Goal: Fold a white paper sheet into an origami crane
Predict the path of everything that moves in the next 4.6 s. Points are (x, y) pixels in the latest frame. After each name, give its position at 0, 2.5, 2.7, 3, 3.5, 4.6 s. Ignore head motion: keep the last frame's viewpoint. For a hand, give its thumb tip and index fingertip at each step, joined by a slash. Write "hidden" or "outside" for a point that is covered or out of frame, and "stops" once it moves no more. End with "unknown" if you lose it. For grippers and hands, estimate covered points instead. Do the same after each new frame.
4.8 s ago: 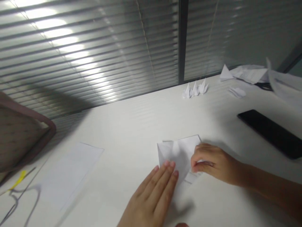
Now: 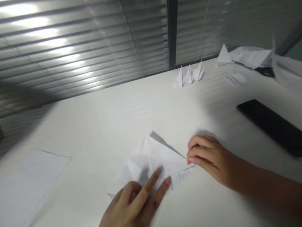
right hand: (191, 159)/(191, 167) (194, 157)/(190, 166) (190, 165)/(192, 165) (191, 164)/(192, 165) (186, 170)/(192, 166) (185, 173)/(185, 168)

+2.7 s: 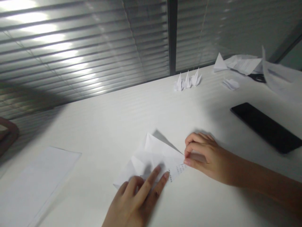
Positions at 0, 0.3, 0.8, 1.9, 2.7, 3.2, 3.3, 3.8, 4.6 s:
white origami paper sheet: (152, 163) (153, 162) (154, 162) (155, 163) (154, 161) (150, 161) (152, 163) (159, 172) (172, 182)
left hand: (141, 198)/(167, 177) (142, 196)/(167, 179) (144, 195)/(167, 176) (152, 194)/(168, 176) (157, 196)/(170, 175) (142, 194)/(161, 172) (142, 193)/(155, 169) (140, 201)/(156, 204) (155, 206)/(155, 164)
right hand: (188, 160)/(189, 161) (188, 161)/(189, 161) (184, 165)/(189, 162) (183, 168)/(182, 163) (174, 177)/(172, 164) (177, 169)/(172, 162) (180, 170)/(174, 161) (183, 193)/(187, 192) (187, 189)/(170, 162)

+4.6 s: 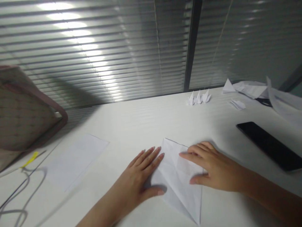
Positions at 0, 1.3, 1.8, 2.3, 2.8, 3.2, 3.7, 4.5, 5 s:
white origami paper sheet: (179, 175) (178, 175) (185, 179) (196, 182) (185, 173) (181, 163) (174, 151) (179, 160) (176, 166)
left hand: (163, 192)/(167, 157) (162, 174)/(153, 143) (166, 176)/(159, 149) (168, 182)/(157, 147) (168, 176)/(171, 167) (165, 173)/(166, 159) (161, 166)/(161, 154) (168, 182)/(167, 167) (168, 181)/(164, 164)
right hand: (192, 184)/(179, 158) (187, 176)/(177, 149) (187, 169)/(179, 145) (194, 151)/(193, 149) (197, 149)/(195, 149) (193, 149)/(196, 128) (190, 172)/(176, 160) (193, 164)/(181, 158) (190, 174)/(191, 138)

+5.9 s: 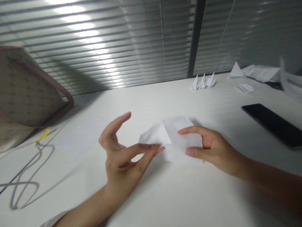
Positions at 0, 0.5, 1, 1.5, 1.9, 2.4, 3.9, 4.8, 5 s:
white origami paper sheet: (172, 140) (179, 147) (173, 152) (175, 148) (179, 147) (182, 153) (181, 153) (183, 153) (178, 151)
left hand: (158, 146)/(158, 149) (164, 152)/(174, 151) (160, 145)/(162, 145) (164, 150)/(169, 149) (170, 155)/(176, 155) (170, 159)/(177, 157) (168, 156)/(175, 155) (175, 163)/(182, 162) (165, 152)/(169, 153)
right hand: (185, 154)/(178, 135) (184, 154)/(181, 124) (185, 150)/(188, 118) (186, 157)/(190, 109) (184, 152)/(184, 113) (183, 155)/(181, 119) (186, 157)/(178, 123) (185, 156)/(179, 122) (188, 144)/(186, 115)

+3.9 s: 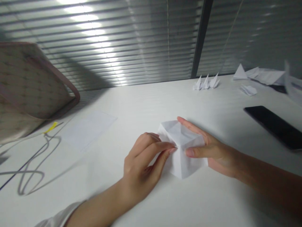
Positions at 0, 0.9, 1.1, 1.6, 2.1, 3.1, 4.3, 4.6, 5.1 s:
white origami paper sheet: (182, 148) (185, 147) (179, 146) (184, 142) (183, 137) (190, 131) (186, 137) (186, 137) (187, 141)
left hand: (170, 150)/(176, 149) (176, 156)/(183, 154) (167, 146)/(171, 147) (165, 145)/(168, 148) (165, 146)/(170, 146) (175, 154)/(184, 153) (172, 154)/(179, 154) (171, 152)/(179, 150) (165, 142)/(168, 141)
right hand: (187, 151)/(180, 120) (186, 150)/(181, 119) (189, 139)/(188, 114) (188, 145)/(173, 127) (187, 142)/(172, 131) (187, 145)/(182, 131) (186, 142)/(178, 129) (186, 143)/(177, 124) (184, 152)/(175, 138)

